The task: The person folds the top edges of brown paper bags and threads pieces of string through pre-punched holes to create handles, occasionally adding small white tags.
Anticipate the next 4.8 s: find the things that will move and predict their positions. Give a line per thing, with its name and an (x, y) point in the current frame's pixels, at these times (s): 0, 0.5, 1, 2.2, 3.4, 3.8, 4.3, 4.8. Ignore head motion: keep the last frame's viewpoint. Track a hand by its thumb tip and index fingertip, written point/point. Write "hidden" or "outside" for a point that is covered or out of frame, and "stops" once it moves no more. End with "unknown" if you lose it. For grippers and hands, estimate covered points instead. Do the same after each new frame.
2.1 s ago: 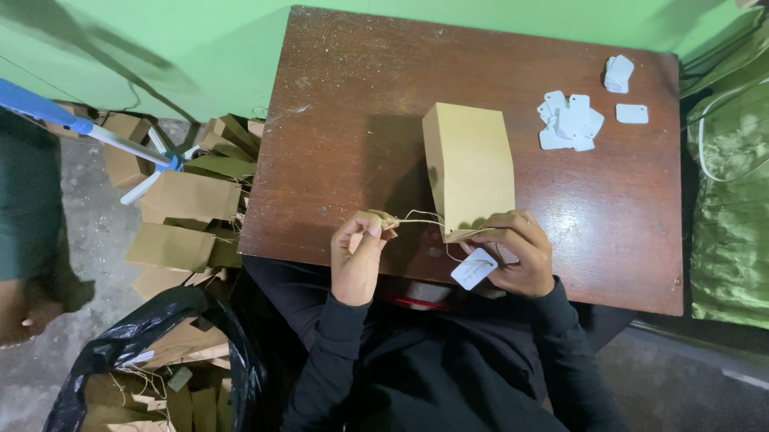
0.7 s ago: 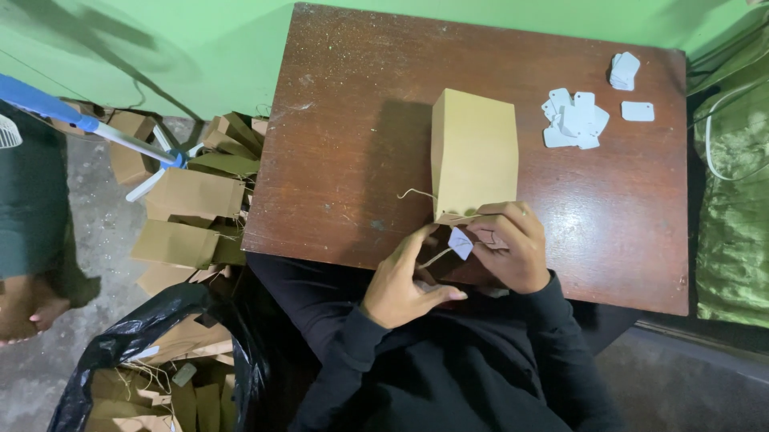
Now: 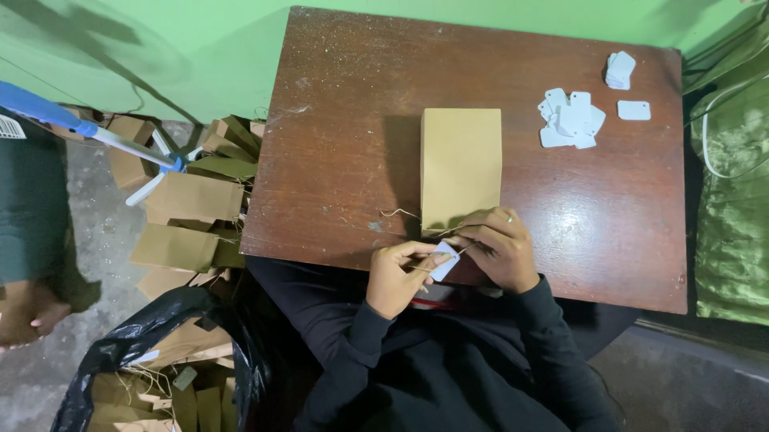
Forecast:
piece of twine string: (447, 232) (458, 243) (458, 241) (497, 247) (481, 250) (475, 250) (493, 272) (506, 238)
small white tag: (442, 260) (414, 263) (313, 232) (559, 168) (560, 135) stops
small white tag: hidden hidden (517, 218) (593, 201) (560, 151) stops
left hand: (444, 256)/(438, 248) (412, 258)/(410, 255) (307, 230)/(304, 230) (452, 268)/(444, 264) (414, 259)/(418, 262) (384, 246)/(381, 251) (401, 247)/(404, 247) (463, 277)/(464, 265)
right hand: (453, 233)/(459, 236) (467, 246)/(472, 243) (485, 240)/(492, 238) (573, 184)/(568, 180) (513, 251)/(513, 249) (516, 250)/(517, 250) (505, 264)/(505, 259) (461, 288)/(462, 282)

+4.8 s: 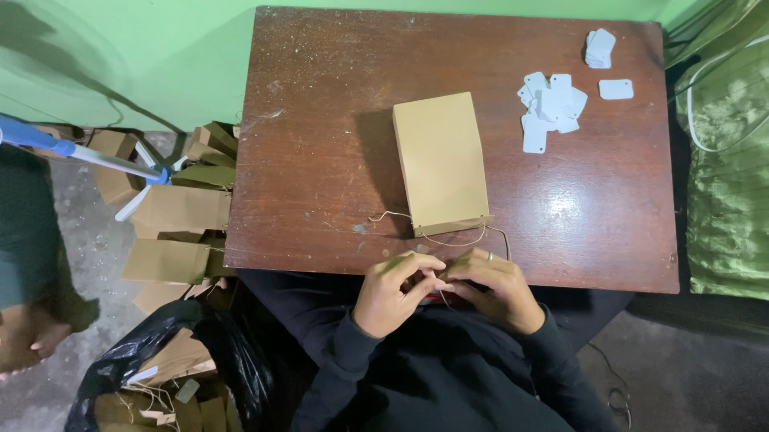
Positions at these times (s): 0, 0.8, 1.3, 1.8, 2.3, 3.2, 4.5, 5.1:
brown paper bag: (441, 163) (441, 163) (441, 163) (450, 161) (463, 193) (445, 204) (455, 203) (458, 204)
piece of twine string: (483, 235) (482, 235) (470, 240) (471, 232) (443, 170) (429, 168) (444, 174) (449, 178)
left hand: (444, 277)/(444, 265) (447, 278)/(444, 263) (397, 228)/(395, 208) (424, 236)/(418, 241) (379, 233)/(385, 256) (414, 254)/(352, 260) (434, 256)/(372, 259) (447, 261)/(384, 261)
right hand: (444, 288)/(444, 282) (457, 275)/(457, 275) (448, 264)/(450, 262) (454, 260)/(457, 257) (485, 262)/(483, 266) (448, 254)/(447, 251) (460, 243)/(465, 249) (443, 249)/(456, 252)

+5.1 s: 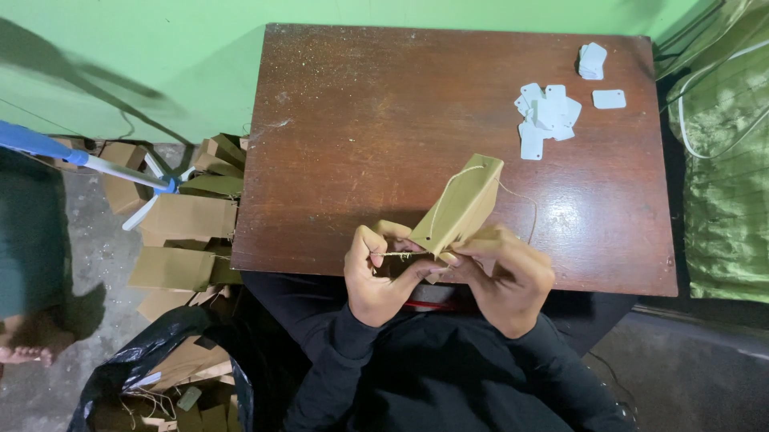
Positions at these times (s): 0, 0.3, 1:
brown paper bag: (459, 206) (464, 209) (473, 220)
piece of twine string: (451, 181) (458, 183) (471, 208)
left hand: (449, 261)/(389, 262) (448, 263)/(392, 267) (429, 253)/(383, 273)
right hand: (446, 249)/(458, 252) (447, 256)/(458, 256) (448, 279)/(459, 232)

